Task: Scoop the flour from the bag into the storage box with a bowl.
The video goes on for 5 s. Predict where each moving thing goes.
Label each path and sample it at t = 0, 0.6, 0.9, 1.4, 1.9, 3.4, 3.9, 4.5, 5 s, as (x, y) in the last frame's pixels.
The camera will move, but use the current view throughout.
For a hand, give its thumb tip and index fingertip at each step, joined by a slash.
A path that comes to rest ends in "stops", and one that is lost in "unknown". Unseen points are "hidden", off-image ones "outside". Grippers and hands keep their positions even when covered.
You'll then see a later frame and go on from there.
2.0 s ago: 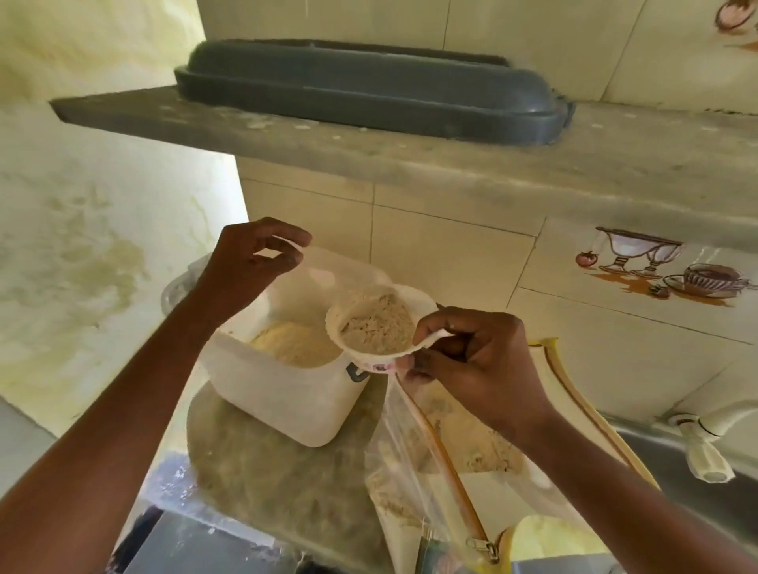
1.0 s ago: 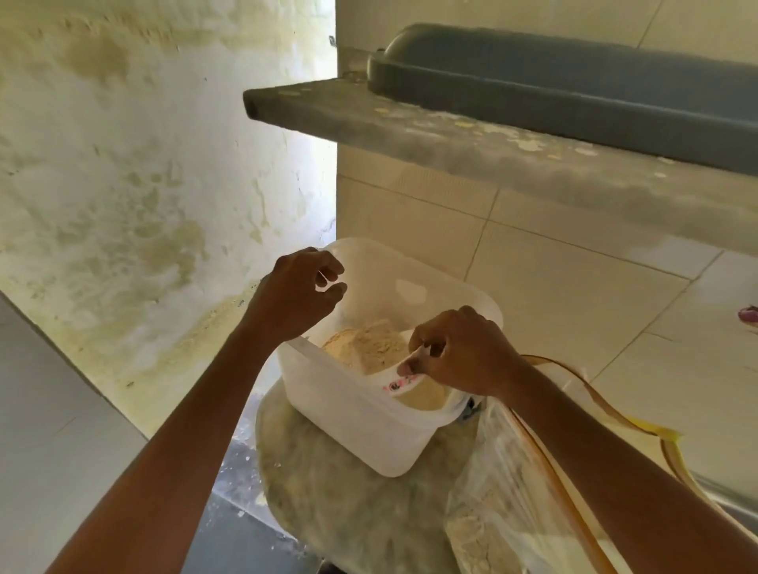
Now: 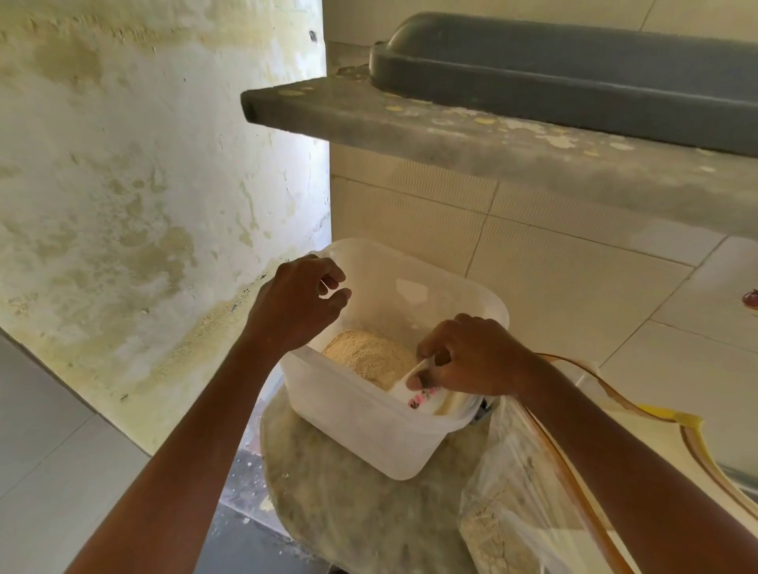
small white bowl with pink print: (420, 389) (415, 382) (411, 361) (523, 355) (687, 496) hidden (536, 500) (618, 431) (643, 436)
clear flour bag with yellow zipper trim: (568, 499) (568, 499) (568, 499) (568, 499) (556, 508) (584, 488) (589, 487) (585, 503) (588, 501)
left hand: (347, 289)/(343, 280) (345, 290)/(344, 279) (347, 290)/(352, 280) (431, 303)/(446, 297) (573, 406)/(581, 369) (587, 437)/(581, 321) (565, 406)/(579, 320) (546, 415)/(588, 342) (526, 322)/(548, 311)
right hand: (403, 378)/(415, 363) (400, 373)/(428, 370) (412, 374)/(437, 355) (561, 372)/(567, 356) (745, 537)/(735, 501) unknown

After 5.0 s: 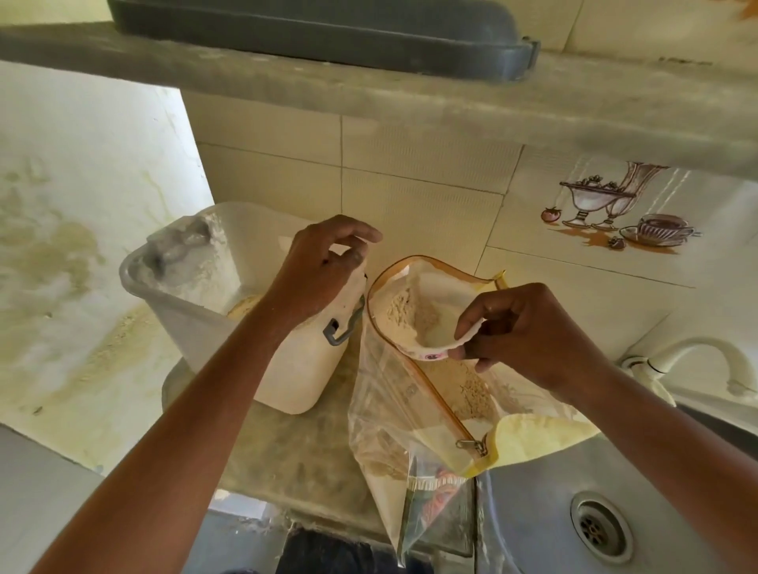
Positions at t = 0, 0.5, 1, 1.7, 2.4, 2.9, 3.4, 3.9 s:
small white bowl with pink print: (431, 317) (318, 261) (273, 286) (276, 304) (285, 319) (278, 312) (275, 308) (279, 263)
left hand: (359, 249)/(376, 238) (228, 226)/(237, 217) (211, 245)/(222, 245) (227, 245)/(223, 243) (228, 246)/(223, 245) (228, 245)/(223, 243) (228, 245)/(223, 244) (216, 239)/(225, 240)
right hand: (453, 353)/(457, 335) (341, 292)/(350, 277) (285, 291)/(297, 281) (280, 303)/(298, 292) (278, 306)/(297, 298) (280, 305)/(297, 297) (277, 299)/(298, 292) (293, 276)/(313, 264)

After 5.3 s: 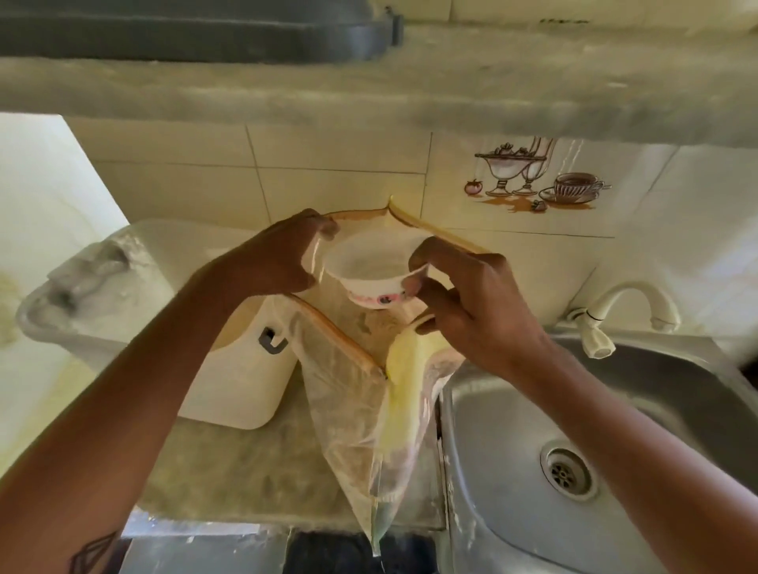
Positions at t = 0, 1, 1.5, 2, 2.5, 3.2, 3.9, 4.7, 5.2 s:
small white bowl with pink print: (377, 267) (352, 348) (352, 375) (351, 404) (349, 333) (287, 262) (203, 300) (212, 320) (223, 316)
left hand: (312, 287)/(333, 230) (311, 297)/(330, 238) (304, 295)/(330, 234) (307, 299)/(334, 237) (311, 313)/(347, 263) (182, 250)/(178, 232) (130, 268)/(127, 270) (138, 267)/(137, 273) (139, 267)/(138, 271)
right hand: (413, 277)/(413, 275) (381, 337)/(377, 340) unknown

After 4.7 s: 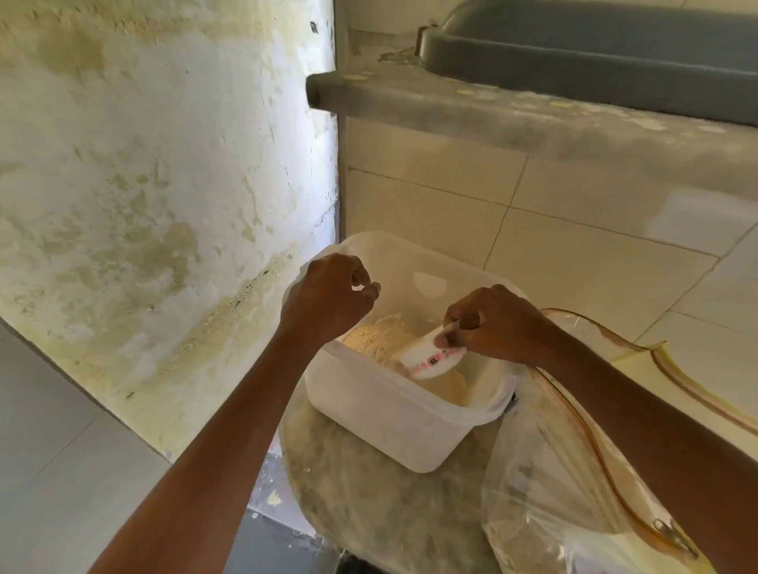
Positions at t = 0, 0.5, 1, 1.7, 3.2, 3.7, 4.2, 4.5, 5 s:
small white bowl with pink print: (429, 353) (443, 353) (445, 363) (470, 321) hidden hidden (542, 489) (570, 444) (637, 402)
clear flour bag with yellow zipper trim: (598, 467) (598, 467) (598, 467) (598, 467) (600, 475) (597, 471) (591, 465) (576, 470) (588, 475)
left hand: (374, 280)/(367, 284) (376, 280)/(369, 282) (376, 280)/(369, 283) (393, 261)/(402, 258) (539, 388)/(566, 318) (537, 386)/(555, 313) (535, 388)/(560, 314) (540, 394)/(570, 323) (535, 333)/(551, 306)
right hand: (434, 341)/(445, 337) (435, 335)/(466, 337) (431, 331)/(471, 335) (490, 354)/(506, 316) unknown

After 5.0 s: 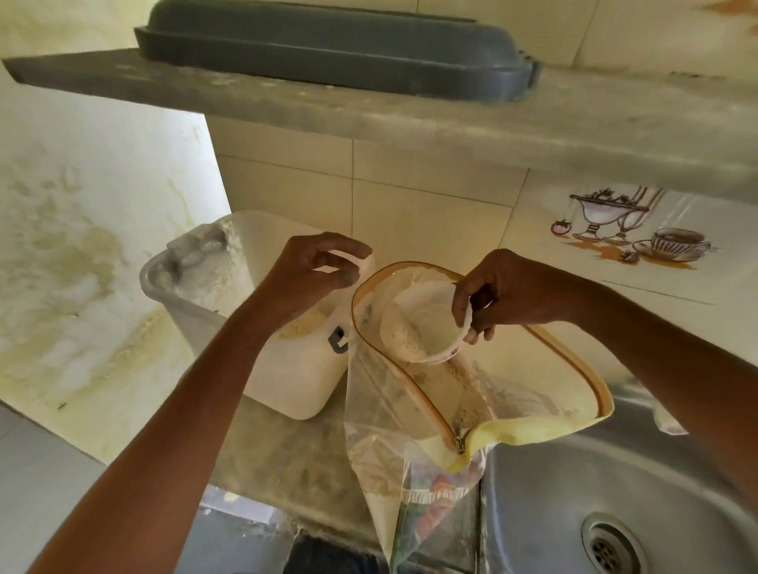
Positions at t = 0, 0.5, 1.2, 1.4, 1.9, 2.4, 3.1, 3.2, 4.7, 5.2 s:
small white bowl with pink print: (426, 322) (355, 282) (289, 308) (291, 311) (299, 320) (300, 316) (282, 299) (288, 281) (419, 405) (409, 413)
left hand: (354, 278)/(365, 254) (246, 254)/(253, 239) (233, 250)/(232, 247) (235, 249)/(233, 250) (235, 247)/(235, 252) (236, 248)/(237, 253) (242, 250)/(241, 254) (239, 242)/(238, 246) (372, 315)/(390, 268) (379, 310)/(387, 263)
right hand: (466, 328)/(455, 324) (392, 289)/(387, 277) (292, 301)/(311, 291) (294, 313)/(309, 296) (287, 311)/(314, 297) (282, 304)/(314, 291) (271, 294)/(312, 286) (290, 299)/(319, 272) (447, 401)/(436, 392) unknown

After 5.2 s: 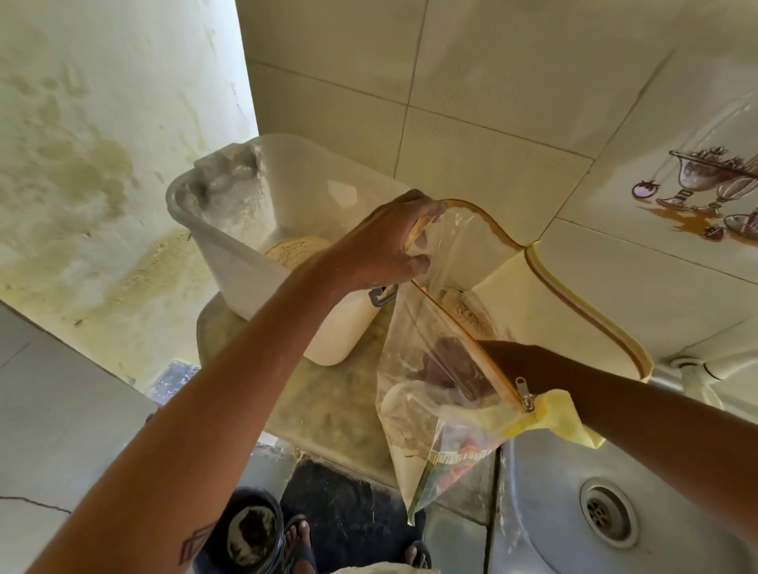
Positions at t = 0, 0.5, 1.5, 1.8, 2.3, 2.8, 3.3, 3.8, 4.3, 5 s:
small white bowl with pink print: (437, 371) (428, 380) (485, 286) (467, 247) (334, 199) (318, 242) (322, 247) (325, 262) (333, 263) (406, 213)
left hand: (428, 263)/(441, 210) (428, 273)/(445, 209) (417, 198)/(420, 180) (316, 170)/(315, 157) (273, 175)/(267, 165) (270, 172)/(265, 169) (276, 176)/(271, 176) (276, 176)/(270, 174) (275, 178)/(270, 176) (341, 175)/(348, 170)

